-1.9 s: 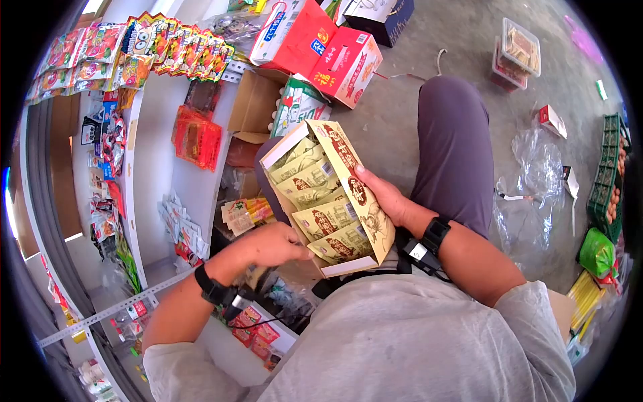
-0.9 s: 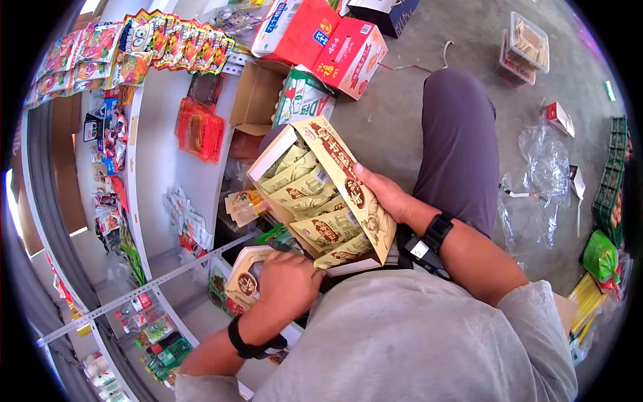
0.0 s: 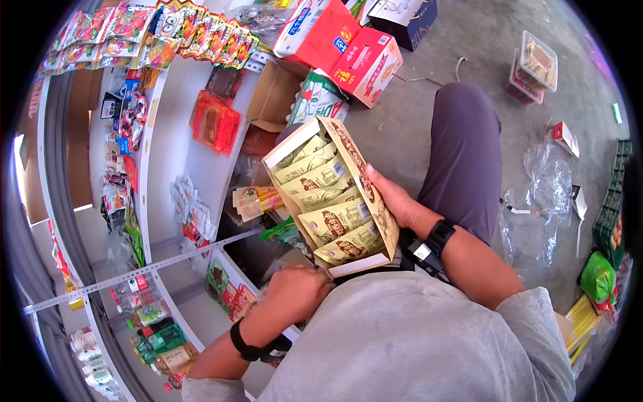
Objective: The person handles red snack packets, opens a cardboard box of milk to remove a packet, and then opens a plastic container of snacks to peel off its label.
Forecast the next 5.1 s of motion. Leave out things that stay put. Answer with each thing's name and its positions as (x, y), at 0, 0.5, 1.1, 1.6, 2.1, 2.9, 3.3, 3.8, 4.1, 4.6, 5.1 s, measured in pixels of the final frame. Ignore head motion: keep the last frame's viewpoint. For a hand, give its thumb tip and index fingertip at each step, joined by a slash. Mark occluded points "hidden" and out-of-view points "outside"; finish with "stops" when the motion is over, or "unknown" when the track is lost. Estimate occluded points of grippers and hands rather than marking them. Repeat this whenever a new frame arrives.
yellow cardboard box of snack packets: (331, 197) (326, 197) (338, 177) (373, 168) (406, 136) (303, 152) (287, 194) (335, 193) (332, 184) (332, 171) (332, 171)
cardboard box top panel: (263, 275) (236, 162) (586, 66) stops
left hand: (326, 286)/(319, 285) (151, 142)/(159, 164) (304, 51)/(287, 25) (348, 230)/(343, 198) (303, 250)/(304, 194) (254, 226)/(253, 204) (262, 232)/(266, 223) (309, 224)/(311, 220) (304, 211)/(304, 206) (308, 204)/(307, 203) (306, 217)/(305, 215)
right hand: (369, 164)/(346, 184) (360, 168)/(347, 186) (385, 148)/(365, 157) (390, 162)/(384, 146) (373, 174)/(371, 147) (290, 203)/(289, 170) (416, 124)/(414, 110) (480, 111)/(477, 101) (475, 110)/(474, 101) (472, 100)/(469, 97) (473, 102)/(468, 99)

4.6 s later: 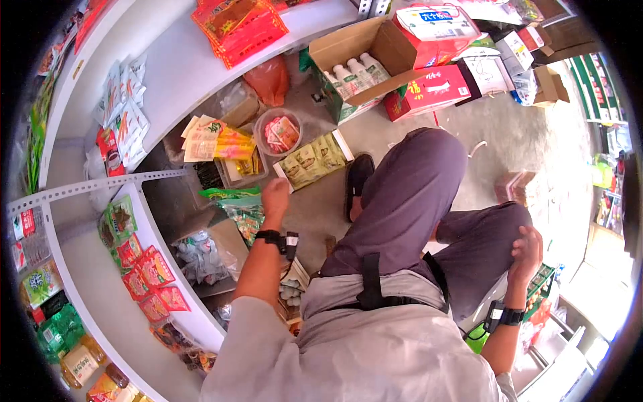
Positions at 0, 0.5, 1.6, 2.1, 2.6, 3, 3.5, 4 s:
clear plastic tub of yellow snack packets: (523, 189) (523, 189) (523, 189) (523, 189) (531, 198) (535, 219) (480, 236) (477, 227)
clear plastic lid: (537, 193) (537, 193) (537, 193) (537, 193) (545, 199) (563, 238) (519, 261) (525, 248)
left hand: (286, 183)/(282, 179) (275, 196)/(273, 192) (453, 198)/(470, 164) (448, 178)/(455, 143) (453, 182)/(466, 150) (532, 240)/(542, 206) (503, 290)/(513, 250) (518, 274)/(519, 239)
right hand: (534, 233)/(530, 225) (534, 235)/(529, 226) (534, 242)/(529, 238) (541, 216)/(534, 217) (546, 210)/(543, 212) (566, 277)/(560, 274) (539, 302)/(526, 313) (551, 296)/(540, 303)

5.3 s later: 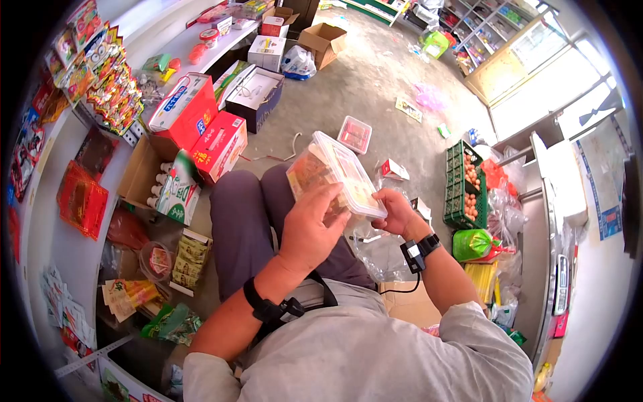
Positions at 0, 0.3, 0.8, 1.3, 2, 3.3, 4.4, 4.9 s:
clear plastic tub of yellow snack packets: (332, 181) (327, 179) (282, 205) (301, 218) (318, 229) (306, 227) (308, 219) (307, 220)
clear plastic lid: (349, 175) (348, 173) (258, 204) (283, 212) (307, 215) (288, 220) (291, 212) (289, 214)
left hand: (344, 213)/(340, 184) (343, 217)/(339, 187) (241, 178)/(258, 186) (278, 179)/(270, 164) (323, 217)/(331, 174) (316, 188)/(312, 157) (308, 182)/(318, 156) (306, 185)/(313, 158)
right hand: (376, 194)/(365, 203) (370, 184)/(359, 193) (270, 240)/(290, 241) (320, 228)/(329, 226) (338, 207)/(334, 210) (317, 192)/(309, 193) (322, 195)/(307, 189) (324, 199)/(308, 192)

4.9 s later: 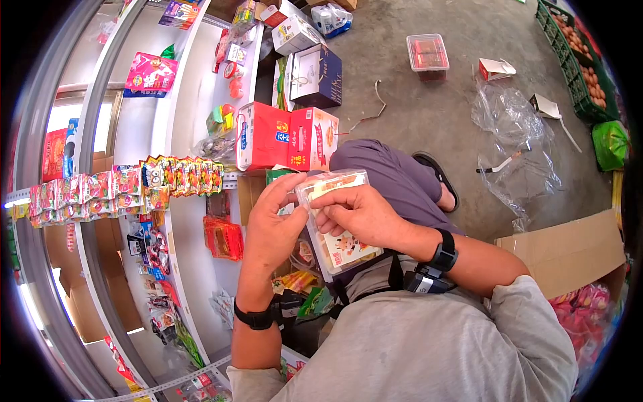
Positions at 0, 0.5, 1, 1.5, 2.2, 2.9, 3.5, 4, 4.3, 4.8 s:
clear plastic tub of yellow snack packets: (340, 223) (339, 224) (340, 224) (337, 227) (331, 219) (321, 230) (298, 250) (314, 242) (312, 238) (317, 243)
clear plastic lid: (312, 229) (311, 228) (314, 230) (309, 235) (311, 223) (322, 229) (316, 243) (339, 233) (335, 229) (315, 241)
left hand: (301, 208)/(300, 175) (309, 204)/(298, 176) (299, 209)/(297, 180) (303, 209)/(293, 181) (312, 235)/(311, 237) (287, 226)/(276, 212) (275, 245)/(263, 233) (288, 217)/(272, 201) (331, 225)/(301, 191) (316, 219)/(301, 189)
right hand: (329, 208)/(312, 208) (327, 211)/(309, 209) (325, 207)/(313, 208) (324, 209)/(312, 212) (335, 203)/(326, 200) (331, 193)/(331, 179) (302, 202)/(304, 193) (335, 203)/(348, 194) (321, 205)/(331, 195) (333, 218)/(316, 191)

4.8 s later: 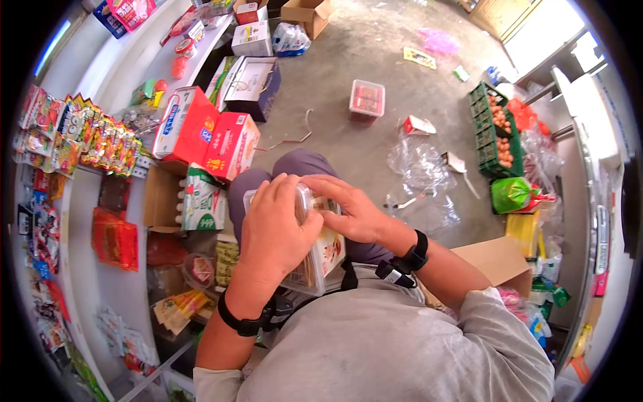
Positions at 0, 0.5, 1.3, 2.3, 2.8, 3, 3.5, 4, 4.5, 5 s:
clear plastic tub of yellow snack packets: (301, 239) (307, 251) (310, 246) (305, 243) (319, 228) (326, 210) (282, 194) (179, 259) (139, 319) (165, 302)
clear plastic lid: (289, 239) (262, 270) (252, 269) (156, 193) (321, 118) (360, 137) stops
left hand: (310, 211)/(295, 176) (288, 222)/(271, 199) (275, 200)/(273, 194) (134, 213)/(142, 194) (313, 128)/(318, 104) (272, 165)/(263, 146) (255, 236)/(254, 215) (180, 306)/(170, 287) (151, 338)/(152, 332) (176, 327)/(174, 320)
right hand: (323, 214)/(306, 184) (289, 216)/(290, 201) (305, 206)/(304, 197) (301, 201)/(304, 198) (335, 185)/(339, 188) (352, 173)/(355, 176) (323, 150)/(314, 151) (226, 183)/(212, 160) (369, 142)/(367, 127) (367, 142)/(365, 127)

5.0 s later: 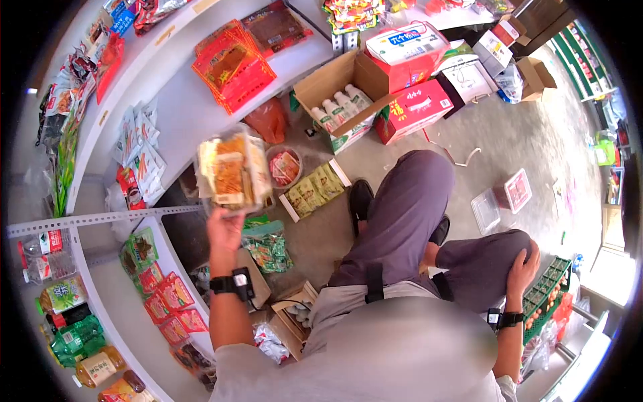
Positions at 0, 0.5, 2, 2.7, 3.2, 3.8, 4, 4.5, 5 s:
yellow cardboard box of snack packets: (315, 190) (315, 190) (315, 190) (328, 190) (321, 190) stops
clear plastic tub of yellow snack packets: (234, 173) (329, 225) (377, 168) stops
clear plastic tub of red snack packets: (514, 191) (514, 191) (514, 191) (514, 191) (514, 191) (515, 191) (514, 186) (546, 214) (532, 288)
left hand: (223, 207)/(226, 199) (317, 250)/(319, 241) (375, 203)/(373, 205) (341, 204)/(313, 186) (387, 163)/(384, 154) (476, 162)/(455, 141) (483, 163)/(461, 141) (456, 184)/(450, 155) (534, 278)/(532, 257)
right hand: (525, 251)/(533, 241) (526, 255)/(532, 245) (523, 289)/(531, 280) (524, 290)/(531, 281) (531, 256)/(525, 256) (519, 203)/(515, 206) (514, 196)/(513, 200) (561, 229)/(559, 231) (545, 345)/(544, 324)

